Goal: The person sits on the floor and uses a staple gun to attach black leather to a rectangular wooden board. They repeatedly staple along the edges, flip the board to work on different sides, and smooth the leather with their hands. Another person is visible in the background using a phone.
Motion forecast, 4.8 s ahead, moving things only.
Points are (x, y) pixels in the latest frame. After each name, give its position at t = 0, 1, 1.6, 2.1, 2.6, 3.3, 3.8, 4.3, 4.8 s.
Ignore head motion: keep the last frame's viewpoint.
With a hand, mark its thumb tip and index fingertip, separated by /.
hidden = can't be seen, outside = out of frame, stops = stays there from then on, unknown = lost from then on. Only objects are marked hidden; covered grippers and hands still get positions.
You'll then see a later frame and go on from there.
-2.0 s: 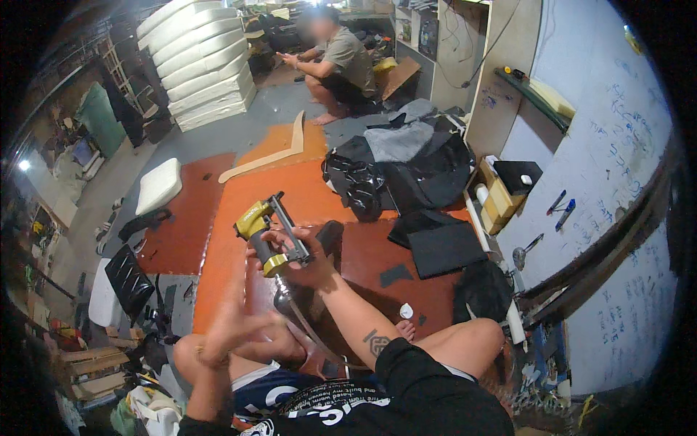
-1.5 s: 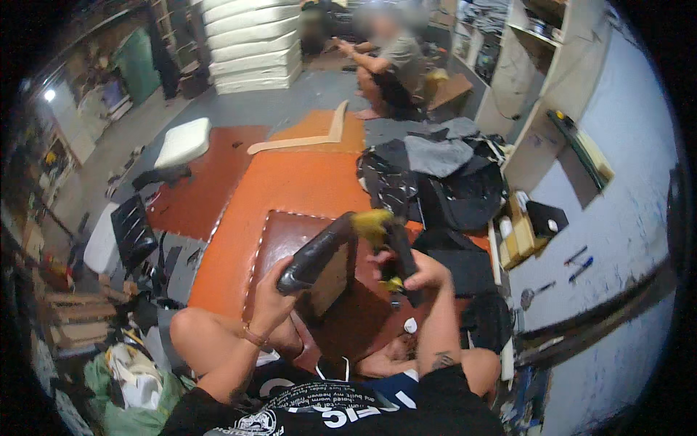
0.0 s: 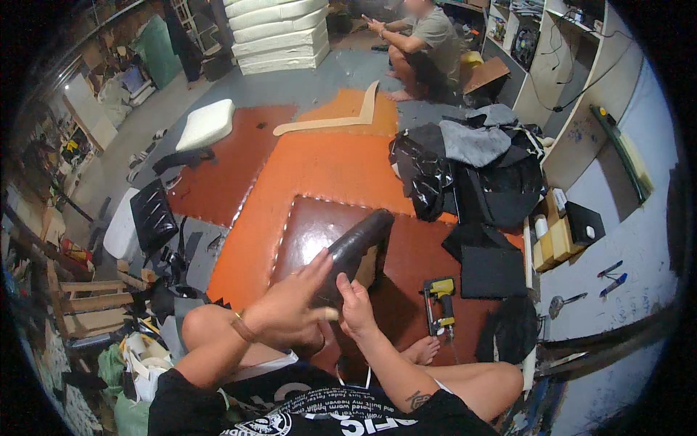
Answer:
yellow and black staple gun: (441, 305) (433, 298) (385, 273) (358, 289) (352, 295) (347, 305) (336, 310) (427, 294) (443, 306)
wooden board covered in black leather: (357, 257) (346, 261) (345, 260) (354, 256) (343, 257) (340, 261) (343, 260) (343, 266) (346, 269)
left hand: (318, 289)/(324, 253) (316, 264)/(332, 235) (317, 266)/(324, 230) (316, 272)/(328, 234) (289, 248)/(308, 254) (303, 278)/(301, 252) (304, 284)/(305, 255) (317, 264)/(297, 255) (341, 261)/(329, 243)
right hand: (341, 274)/(330, 274) (431, 305)/(438, 301) (369, 288)/(374, 271) (345, 304)/(350, 290) (339, 306)/(344, 294) (330, 315)/(331, 301) (323, 322)/(330, 306) (417, 299)/(424, 286) (386, 302)/(387, 301)

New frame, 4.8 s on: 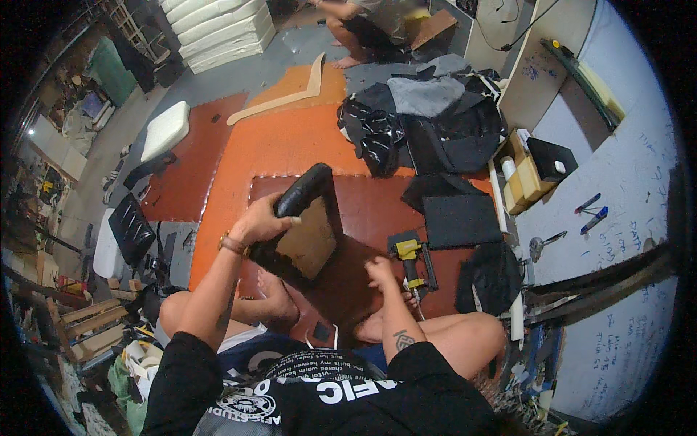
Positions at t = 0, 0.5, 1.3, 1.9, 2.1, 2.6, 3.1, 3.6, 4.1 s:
wooden board covered in black leather: (302, 229) (315, 194) (307, 243) (318, 252) (325, 256) (349, 275) (345, 279) stops
left hand: (298, 223)/(288, 207) (252, 216)/(242, 172) (268, 274)/(256, 243) (299, 278)/(287, 242) (308, 288)/(291, 247) (324, 301)/(323, 256) (330, 311)/(328, 263) (347, 318)/(345, 279) (349, 319)/(346, 280)
right hand: (365, 262)/(368, 261) (354, 238)/(341, 232) (334, 245)/(340, 238) (332, 251)/(328, 259) (333, 261)/(336, 269) (371, 301)/(385, 296) (399, 299)/(404, 299) (381, 302)/(377, 311) (412, 273)/(402, 283)

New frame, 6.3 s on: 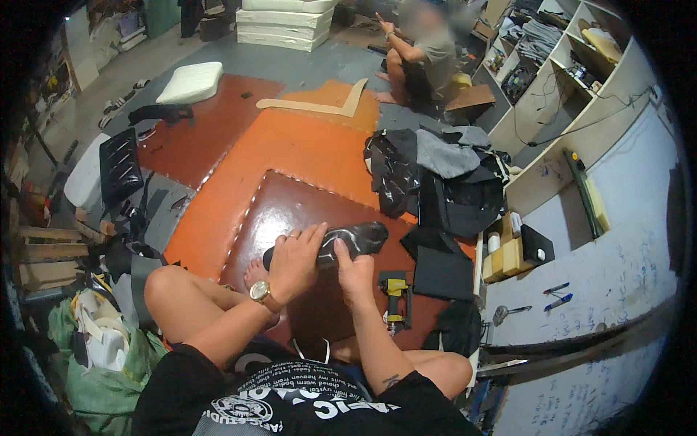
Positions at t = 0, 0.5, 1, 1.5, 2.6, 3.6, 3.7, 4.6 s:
yellow and black staple gun: (395, 299) (395, 299) (395, 299) (395, 299) (397, 293) (354, 255) (372, 255) (387, 291)
wooden board covered in black leather: (330, 247) (326, 243) (321, 226) (314, 216) (320, 224) (318, 231) (323, 231) (318, 229)
left hand: (308, 263)/(320, 228) (301, 265)/(302, 223) (304, 232)/(309, 203) (298, 221)/(300, 196) (317, 219)/(311, 200) (313, 219)/(315, 204) (314, 221)/(317, 203) (338, 224)/(349, 193)
right hand: (336, 243)/(334, 246) (334, 237)/(331, 247) (333, 212)/(323, 227) (327, 215)/(330, 243) (377, 300)/(405, 290) (338, 267)/(348, 256) (355, 267)/(364, 254) (356, 216)/(348, 216)

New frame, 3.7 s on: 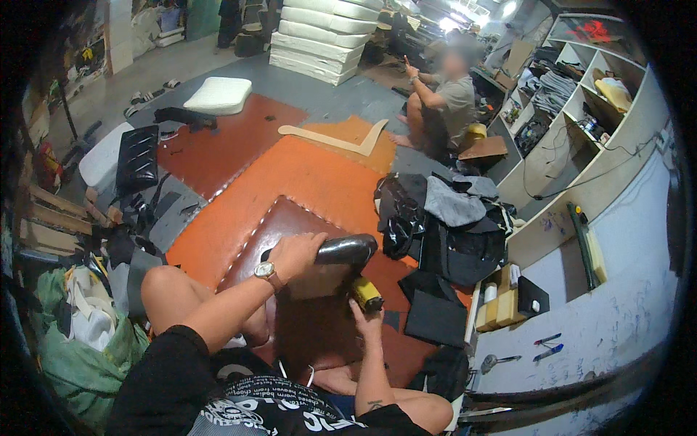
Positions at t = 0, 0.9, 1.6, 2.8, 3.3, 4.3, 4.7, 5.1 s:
yellow and black staple gun: (366, 294) (376, 330) (376, 330) (375, 294) (382, 287) (360, 290) (359, 299) (378, 333)
left hand: (315, 254)/(320, 238) (337, 260)/(352, 232) (346, 264)/(366, 236) (358, 252)/(373, 223) (355, 257)/(375, 230) (333, 262)/(362, 230) (299, 280)/(325, 237) (285, 292)/(298, 254)
right hand: (348, 304)/(359, 292) (356, 255)/(348, 254) (363, 255)/(354, 266) (355, 304)/(361, 301) (359, 287)/(361, 285) (340, 293)/(347, 289) (342, 308)/(349, 299) (346, 312)/(351, 310)

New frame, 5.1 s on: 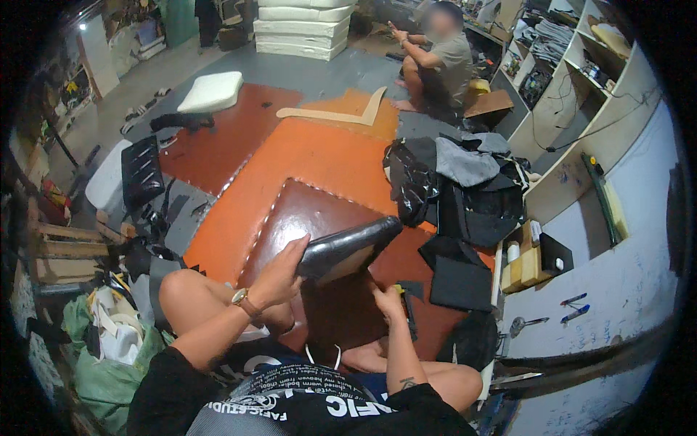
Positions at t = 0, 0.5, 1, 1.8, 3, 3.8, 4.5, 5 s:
yellow and black staple gun: (404, 305) (396, 304) (396, 304) (397, 303) (329, 286) (360, 269) (426, 317) (426, 317)
wooden board covered in black leather: (346, 251) (343, 239) (334, 243) (338, 245) (338, 240) (334, 243) (358, 258) (343, 255)
left hand: (303, 275)/(310, 235) (300, 275)/(307, 234) (302, 267)/(292, 239) (302, 261)/(295, 237) (298, 267)/(296, 236) (307, 271)/(294, 236) (378, 255)/(373, 229) (256, 224)/(272, 212)
right hand: (370, 286)/(376, 284) (318, 262)/(309, 261) (313, 270)/(304, 281) (375, 318)/(401, 300) (318, 296)/(327, 284) (350, 284)/(359, 269) (380, 294)/(387, 295) (404, 287)/(403, 290)

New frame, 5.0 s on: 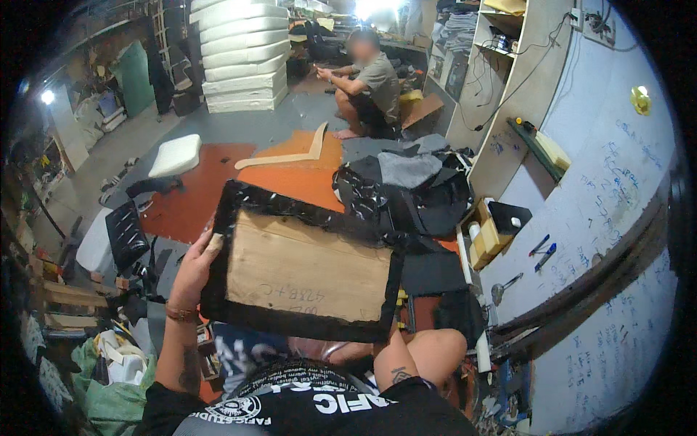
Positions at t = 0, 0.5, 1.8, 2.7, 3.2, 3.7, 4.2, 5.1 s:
wooden board covered in black leather: (304, 265) (331, 270) (312, 308) (335, 302) (326, 298) (326, 298) (325, 304) (323, 306)
black fabric sheet: (460, 314) hidden (462, 329) (362, 280) (331, 278) (324, 286) (283, 275) (296, 250)
left hand: (222, 234)/(233, 228) (202, 247)/(218, 231) (256, 301)/(246, 285) (276, 318)/(266, 295) (314, 311)/(304, 292) (283, 333)/(281, 325) (233, 322)/(236, 323) (215, 289)/(214, 281)
right hand: (372, 288)/(375, 293) (452, 277)/(442, 280) (426, 333)/(436, 331) (321, 343)/(315, 337) (296, 366)/(289, 354) (319, 333)/(320, 327) (357, 256)/(372, 251) (402, 248)/(406, 252)

